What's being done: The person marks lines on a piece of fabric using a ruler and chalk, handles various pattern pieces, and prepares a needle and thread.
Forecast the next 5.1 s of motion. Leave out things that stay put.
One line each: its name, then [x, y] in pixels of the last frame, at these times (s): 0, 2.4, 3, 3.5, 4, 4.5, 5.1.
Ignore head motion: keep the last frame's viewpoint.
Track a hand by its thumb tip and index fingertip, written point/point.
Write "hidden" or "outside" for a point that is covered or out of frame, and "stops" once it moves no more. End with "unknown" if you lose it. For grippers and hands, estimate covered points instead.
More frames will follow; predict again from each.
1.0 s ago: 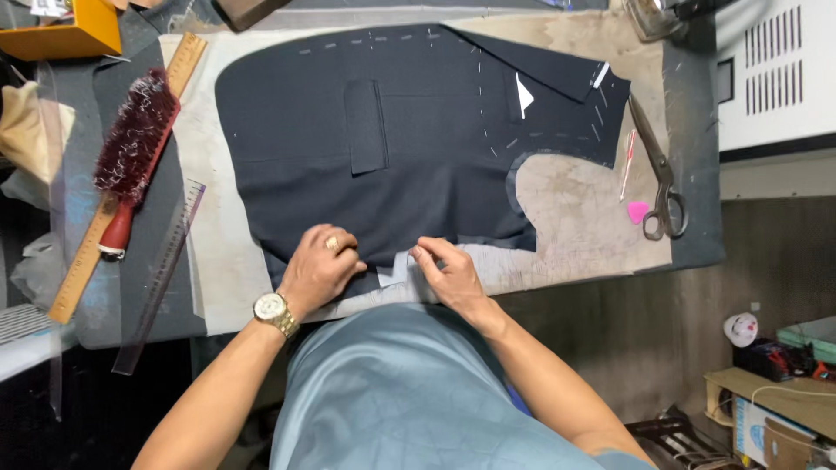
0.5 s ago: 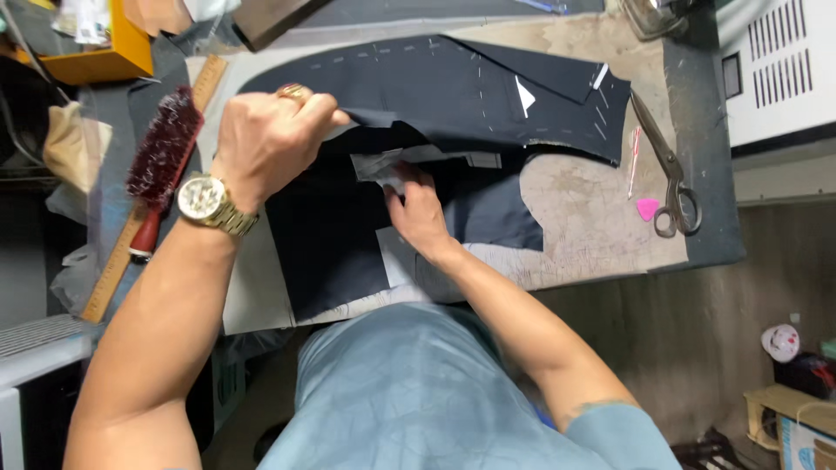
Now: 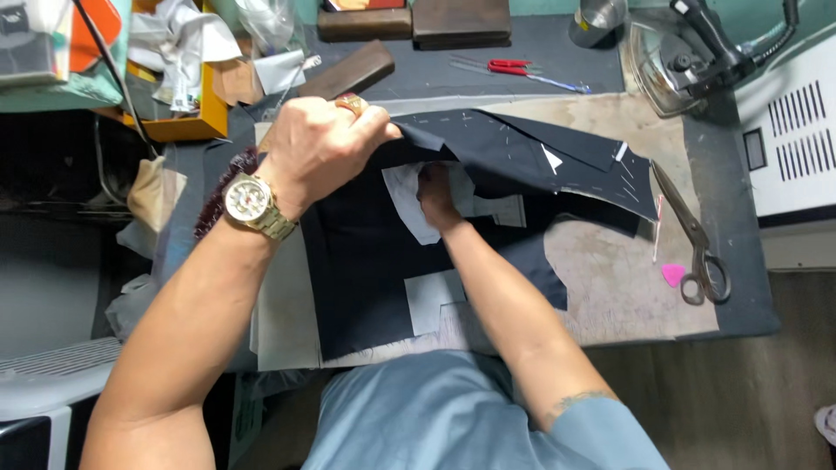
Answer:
dark navy jacket front panel with lining: [451, 209] [445, 185] [435, 182] [440, 199] stops
left hand: [387, 119]/[370, 131] [382, 48]/[373, 30] [372, 283]/[367, 269] [365, 296]/[338, 284] [441, 261]/[442, 251] [480, 244]/[481, 230] [513, 259]/[504, 251]
right hand: [416, 174]/[415, 175] [532, 209]/[545, 195] [445, 236]/[443, 216] [552, 217]/[577, 202] [495, 261]/[502, 248] [520, 253]/[521, 249] [525, 252]/[525, 251]

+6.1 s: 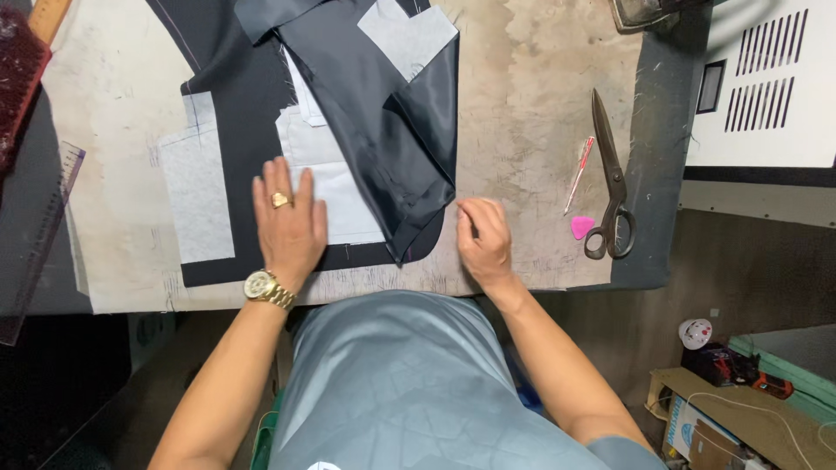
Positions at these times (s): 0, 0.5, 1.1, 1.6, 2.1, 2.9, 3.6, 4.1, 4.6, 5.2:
dark navy jacket front panel with lining: [313, 131] [317, 135] [308, 63] stops
wooden ruler: [33, 39] [33, 39] [33, 39] [33, 39] outside outside stops
maroon clothes brush: [16, 78] [16, 78] [16, 78] [16, 78] [11, 112] outside stops
left hand: [325, 200]/[312, 171] [320, 218]/[307, 190] [278, 274]/[260, 250] [22, 358]/[3, 347] outside outside outside outside outside outside
right hand: [460, 211]/[453, 203] [430, 226]/[430, 221] [282, 221]/[284, 190] [254, 275]/[245, 271] [142, 306]/[120, 304] [177, 292]/[166, 284] outside outside [85, 307]/[77, 293] [99, 302]/[98, 288]

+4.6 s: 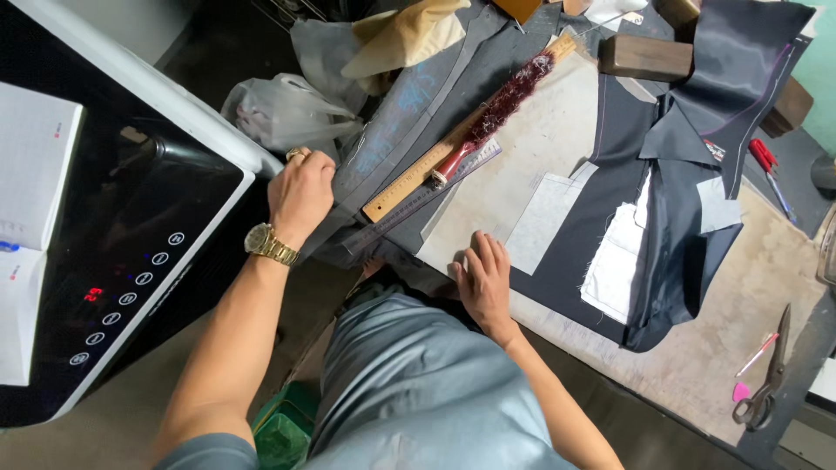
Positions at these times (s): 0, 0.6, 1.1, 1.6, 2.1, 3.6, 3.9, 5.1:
left hand: [330, 167]/[330, 168] [364, 121]/[363, 129] [359, 103]/[348, 117] [358, 104]/[346, 114] [350, 106]/[343, 123] [293, 93]/[288, 106] [363, 139]/[359, 149] [308, 129]/[321, 122]

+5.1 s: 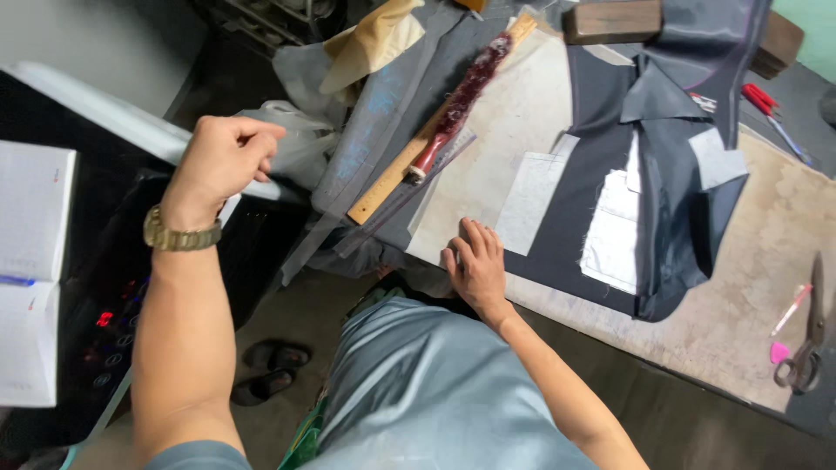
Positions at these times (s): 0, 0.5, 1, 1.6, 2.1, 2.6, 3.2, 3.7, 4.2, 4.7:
sewing needle with white thread: hidden hidden [548, 250] [579, 295] [573, 277] [567, 255] [495, 280] [314, 173] [308, 186] [331, 243]
left hand: [271, 142]/[284, 134] [474, 167]/[482, 160] [548, 233]/[553, 235] [562, 268]/[566, 266] [603, 242]/[600, 241] [561, 244]/[567, 246] [481, 275]/[480, 284] [307, 178]/[310, 168] [297, 195]/[297, 202] [324, 258]/[332, 264]
right hand: [445, 248]/[452, 242] [503, 224]/[518, 207] [599, 292]/[603, 274] [612, 326]/[618, 320] [655, 332]/[660, 334] [587, 289]/[596, 274] [552, 241]/[541, 241] [550, 241]/[539, 246] [556, 247]/[547, 252] [502, 243]/[496, 250]

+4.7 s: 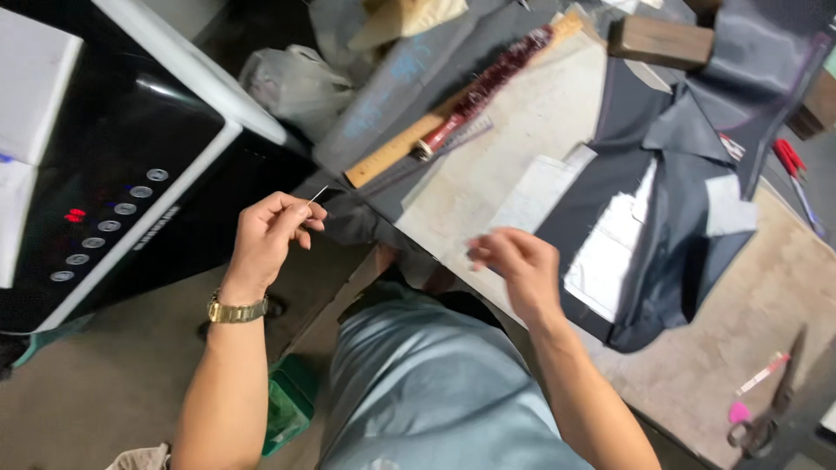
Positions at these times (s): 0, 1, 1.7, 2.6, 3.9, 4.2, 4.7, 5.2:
sewing needle with white thread: [317, 195] hidden [431, 262] [423, 171] outside outside outside outside
left hand: [307, 208]/[314, 216] [330, 324]/[333, 336] [419, 265]/[424, 248] [419, 166]/[417, 170] outside outside outside outside
right hand: [488, 236]/[481, 242] [448, 259]/[448, 257] [446, 280]/[441, 276] [438, 179]/[433, 181] outside outside outside outside

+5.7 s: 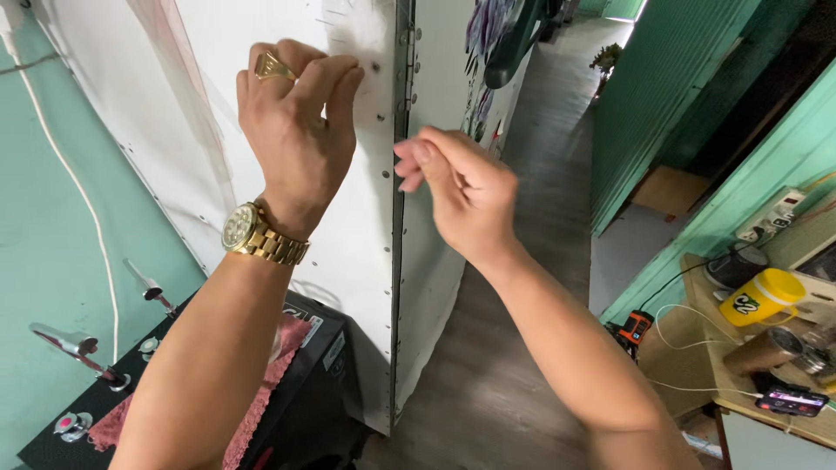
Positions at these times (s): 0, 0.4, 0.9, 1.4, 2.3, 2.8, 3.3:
sewing needle with white thread: [362, 65] [378, 107] [369, 76] outside hidden hidden hidden
left hand: [352, 60]/[353, 70] [363, 48]/[376, 50] [337, 39]/[337, 57] outside unknown
right hand: [422, 153]/[412, 134] [392, 112]/[387, 97] [380, 120]/[393, 92] outside/[69, 462] unknown

